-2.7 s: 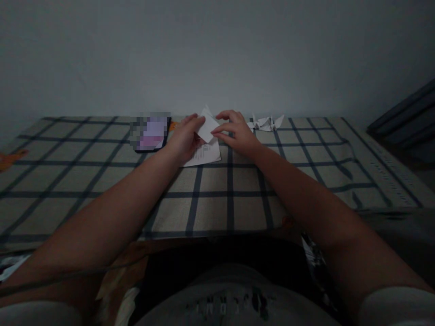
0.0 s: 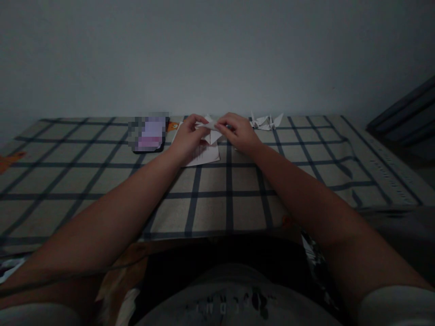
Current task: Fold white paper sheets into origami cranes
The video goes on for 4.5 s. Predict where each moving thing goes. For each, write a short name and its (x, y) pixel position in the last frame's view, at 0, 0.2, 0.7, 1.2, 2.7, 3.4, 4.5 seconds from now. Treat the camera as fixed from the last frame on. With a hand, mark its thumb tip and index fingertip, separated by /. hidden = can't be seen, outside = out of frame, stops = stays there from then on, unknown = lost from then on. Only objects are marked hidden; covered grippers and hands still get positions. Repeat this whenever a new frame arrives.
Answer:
left hand: (210, 131)/(207, 124) (210, 127)/(204, 126) (215, 132)/(212, 129) (212, 120)/(211, 123) (216, 126)/(213, 128) stops
right hand: (215, 126)/(215, 131) (214, 128)/(215, 128) (215, 128)/(219, 133) (219, 116)/(216, 123) (213, 125)/(215, 127) (215, 132)/(218, 133) (215, 124)/(216, 128)

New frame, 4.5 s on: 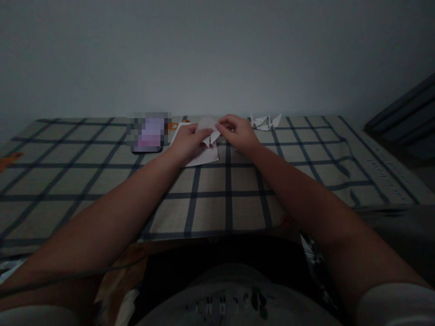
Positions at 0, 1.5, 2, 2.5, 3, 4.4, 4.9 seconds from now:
left hand: (214, 129)/(212, 130) (215, 134)/(215, 126) (215, 134)/(214, 121) stops

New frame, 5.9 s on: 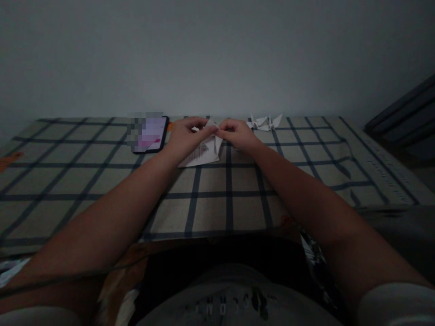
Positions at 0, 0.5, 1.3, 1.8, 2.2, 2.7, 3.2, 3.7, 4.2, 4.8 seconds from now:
left hand: (215, 128)/(212, 129) (212, 128)/(210, 131) (214, 124)/(209, 125) (209, 116)/(205, 126) (204, 111)/(206, 113) (210, 131)/(209, 116) (215, 127)/(208, 130) (214, 132)/(207, 125) stops
right hand: (210, 131)/(218, 135) (210, 131)/(216, 135) (209, 134)/(215, 139) (207, 138)/(210, 138) (214, 126)/(216, 128) stops

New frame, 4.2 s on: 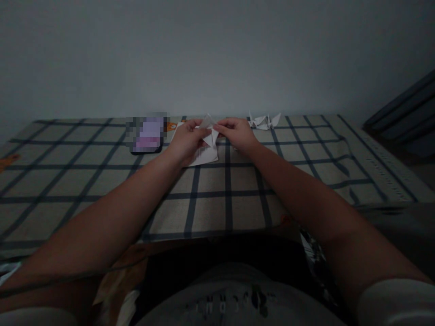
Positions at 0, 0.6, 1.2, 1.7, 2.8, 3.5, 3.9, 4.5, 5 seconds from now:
left hand: (213, 132)/(208, 126) (215, 132)/(208, 125) (214, 130)/(206, 124) (216, 136)/(210, 130) (219, 138)/(215, 139) unknown

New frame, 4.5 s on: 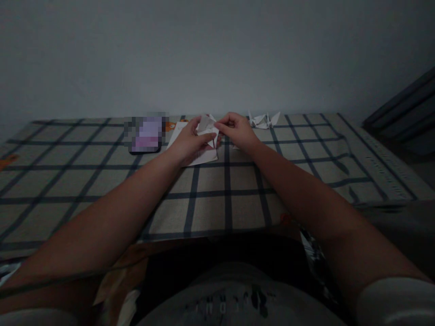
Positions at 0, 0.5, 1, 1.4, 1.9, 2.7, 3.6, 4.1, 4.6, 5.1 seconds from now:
right hand: (212, 124)/(219, 126) (209, 127)/(220, 128) (209, 128)/(219, 129) (210, 124)/(220, 126) (211, 125)/(221, 126) (211, 130)/(211, 120) (209, 129)/(209, 119) (210, 125)/(211, 116) (210, 126)/(211, 115) (209, 123)/(216, 127)

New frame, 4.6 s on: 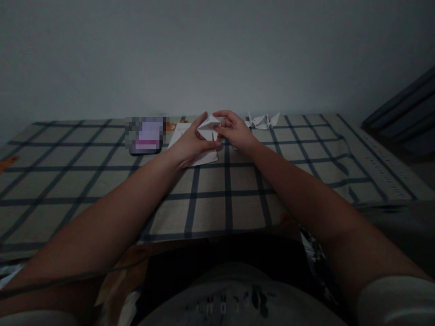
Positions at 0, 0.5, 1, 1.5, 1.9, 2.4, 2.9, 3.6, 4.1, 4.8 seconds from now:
partly folded white origami paper: (209, 129) (211, 131) (208, 128) (208, 136) (206, 137) (206, 137) (205, 137) (214, 125) stops
left hand: (222, 142)/(209, 113) (217, 136)/(209, 116) (212, 128)/(211, 128) (214, 126)/(211, 127) (213, 127)/(207, 132) (207, 119)/(205, 124) (207, 117)/(204, 123) (213, 126)/(213, 120) (207, 114)/(212, 124) (211, 120)/(213, 122)
right hand: (210, 127)/(211, 117) (209, 124)/(216, 128) (210, 125)/(216, 130) (209, 132)/(212, 136) (208, 134)/(213, 139) (207, 134)/(212, 139) (206, 134)/(212, 138) (214, 122)/(219, 122) (212, 116)/(220, 124) (210, 118)/(220, 124)

